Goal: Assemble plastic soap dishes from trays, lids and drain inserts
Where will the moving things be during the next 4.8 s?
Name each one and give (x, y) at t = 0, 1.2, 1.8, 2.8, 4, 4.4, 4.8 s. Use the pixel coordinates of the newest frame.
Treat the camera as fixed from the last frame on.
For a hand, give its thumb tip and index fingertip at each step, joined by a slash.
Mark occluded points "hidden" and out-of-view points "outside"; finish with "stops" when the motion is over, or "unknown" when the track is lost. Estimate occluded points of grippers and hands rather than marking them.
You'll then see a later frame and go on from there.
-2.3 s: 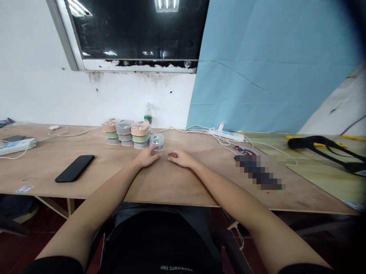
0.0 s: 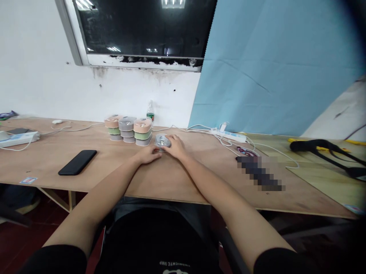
grey soap dish tray: (162, 143) (163, 144) (163, 144) (161, 144) (185, 138) (185, 137) (189, 134)
clear plastic lid: (163, 139) (182, 138) (181, 139) (176, 133) stops
left hand: (162, 155)/(161, 151) (162, 155)/(161, 151) (162, 155)/(161, 151) (160, 152)/(155, 138) (160, 154)/(157, 148) stops
right hand: (163, 147)/(165, 137) (186, 136)/(188, 142) (178, 141)/(181, 143) (163, 150)/(163, 144) (191, 135)/(187, 139) (187, 138)/(187, 141) (181, 141)/(182, 140)

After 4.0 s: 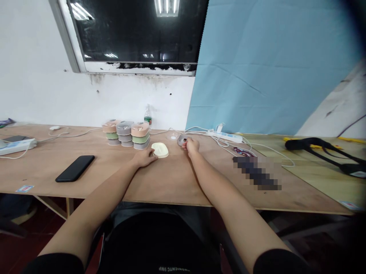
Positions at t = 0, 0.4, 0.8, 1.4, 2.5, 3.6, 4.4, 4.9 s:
cream drain insert: (160, 150) (160, 150) (160, 150) (156, 146) (199, 140) (198, 138) (192, 139) (192, 139)
left hand: (158, 157)/(155, 151) (158, 157)/(155, 152) (158, 158)/(157, 153) (157, 154)/(156, 152) (160, 159)/(160, 154) (162, 162)/(164, 158) (174, 149)/(175, 141) (174, 145)/(174, 139)
right hand: (188, 138)/(184, 141) (184, 140)/(184, 143) (179, 144)/(179, 143) (162, 149)/(162, 143) (199, 142)/(201, 139) (192, 138)/(195, 137) (185, 138)/(185, 139) (181, 139)/(184, 135)

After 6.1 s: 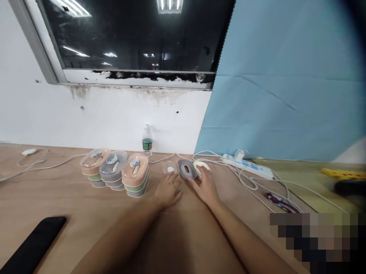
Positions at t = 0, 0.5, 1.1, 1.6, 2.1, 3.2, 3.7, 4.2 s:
pink soap dish tray: (136, 170) (136, 170) (137, 170) (156, 185) (164, 198) (180, 213) (179, 214) (175, 209)
clear plastic lid: (135, 164) (135, 164) (137, 165) (154, 179) (163, 193) (180, 178) (168, 169) (170, 169)
cream drain insert: hidden hidden hidden hidden hidden (182, 225) (181, 223) (178, 216)
left hand: (183, 194)/(183, 185) (185, 199)/(189, 193) (150, 192)/(146, 176) (154, 206)/(152, 191) (156, 213)/(146, 188) (170, 232)/(168, 202) (170, 232)/(170, 206) (169, 224)/(168, 204)
right hand: (191, 180)/(196, 168) (193, 187)/(192, 179) (188, 189)/(188, 181) (184, 195)/(183, 181) (178, 204)/(178, 185) (192, 176)/(193, 175) (177, 175)/(179, 168) (174, 177)/(172, 172)

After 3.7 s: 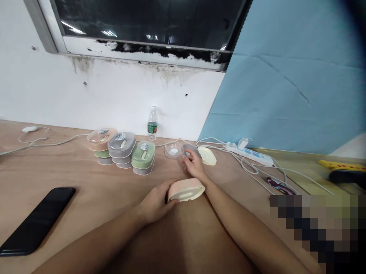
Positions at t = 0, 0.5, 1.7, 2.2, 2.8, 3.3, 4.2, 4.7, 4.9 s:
pink soap dish tray: (185, 188) (182, 184) (175, 182) (178, 191) (175, 177) (168, 171) (174, 177) stops
cream drain insert: (188, 195) (186, 189) hidden hidden hidden (182, 178) (218, 150) (209, 155) (208, 155)
left hand: (178, 202)/(178, 180) (176, 195)/(175, 179) (165, 191)/(169, 181) (177, 209)/(174, 177) (173, 191)/(169, 172) (165, 184)/(164, 168) (172, 194)/(169, 176) stops
right hand: (183, 156)/(184, 150) (179, 158)/(177, 154) (185, 165)/(179, 163) (184, 177)/(177, 173) (186, 175)/(186, 167) (196, 168)/(193, 166) (223, 156)/(227, 155) (214, 163)/(212, 159) (211, 161)/(211, 159)

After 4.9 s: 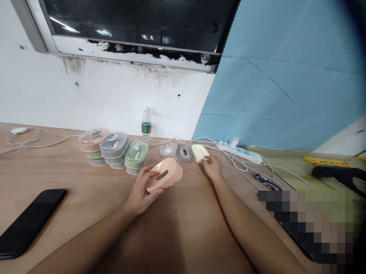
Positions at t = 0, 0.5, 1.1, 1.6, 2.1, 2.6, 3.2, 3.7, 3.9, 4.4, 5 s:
pink soap dish tray: (165, 174) (160, 168) (184, 142) (185, 149) stops
green soap dish tray: (137, 155) (137, 155) (137, 155) (137, 155) (138, 156) (139, 158) (141, 159) (147, 164) (153, 172) (165, 193) (163, 198)
clear plastic lid: (137, 148) (137, 148) (137, 148) (137, 148) (137, 149) (139, 151) (141, 153) (147, 156) (154, 164) (162, 171) (148, 169)
left hand: (162, 189)/(161, 174) (155, 183)/(158, 166) (163, 191)/(161, 169) (155, 185)/(156, 168) (140, 170)/(138, 155) (144, 171)/(137, 157) (145, 171)/(140, 156) (147, 179)/(142, 162) (150, 187)/(147, 167) (155, 192)/(151, 164) (132, 165)/(137, 156)
right hand: (203, 159)/(204, 158) (175, 178)/(173, 170) (187, 160)/(184, 157) (187, 158)/(184, 154) (187, 157)/(186, 157) (173, 160)/(170, 154) (165, 155)/(163, 151) (160, 165)/(163, 149) (165, 174)/(165, 155) (175, 163)/(171, 166) (168, 167)/(161, 166)

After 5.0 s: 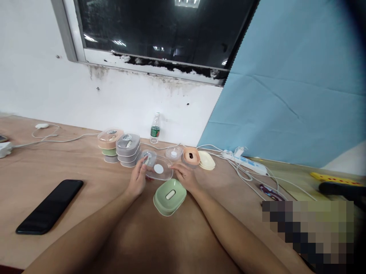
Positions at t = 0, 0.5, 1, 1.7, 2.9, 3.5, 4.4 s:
green soap dish tray: (170, 197) (170, 195) (172, 196) (166, 177) (164, 173) stops
clear plastic lid: (158, 169) (176, 142) (174, 151) stops
cream drain insert: hidden hidden hidden hidden (227, 156) (208, 171) (183, 171)
left hand: (145, 163)/(148, 157) (167, 196)/(168, 177) (167, 221)/(175, 187) (163, 188)/(168, 175) (159, 184)/(164, 177) stops
right hand: (176, 169)/(169, 168) (175, 155)/(172, 151) (173, 156)/(171, 152) (178, 174)/(177, 166) (227, 165)/(228, 164) (232, 169)/(232, 168) (185, 181)/(188, 179)

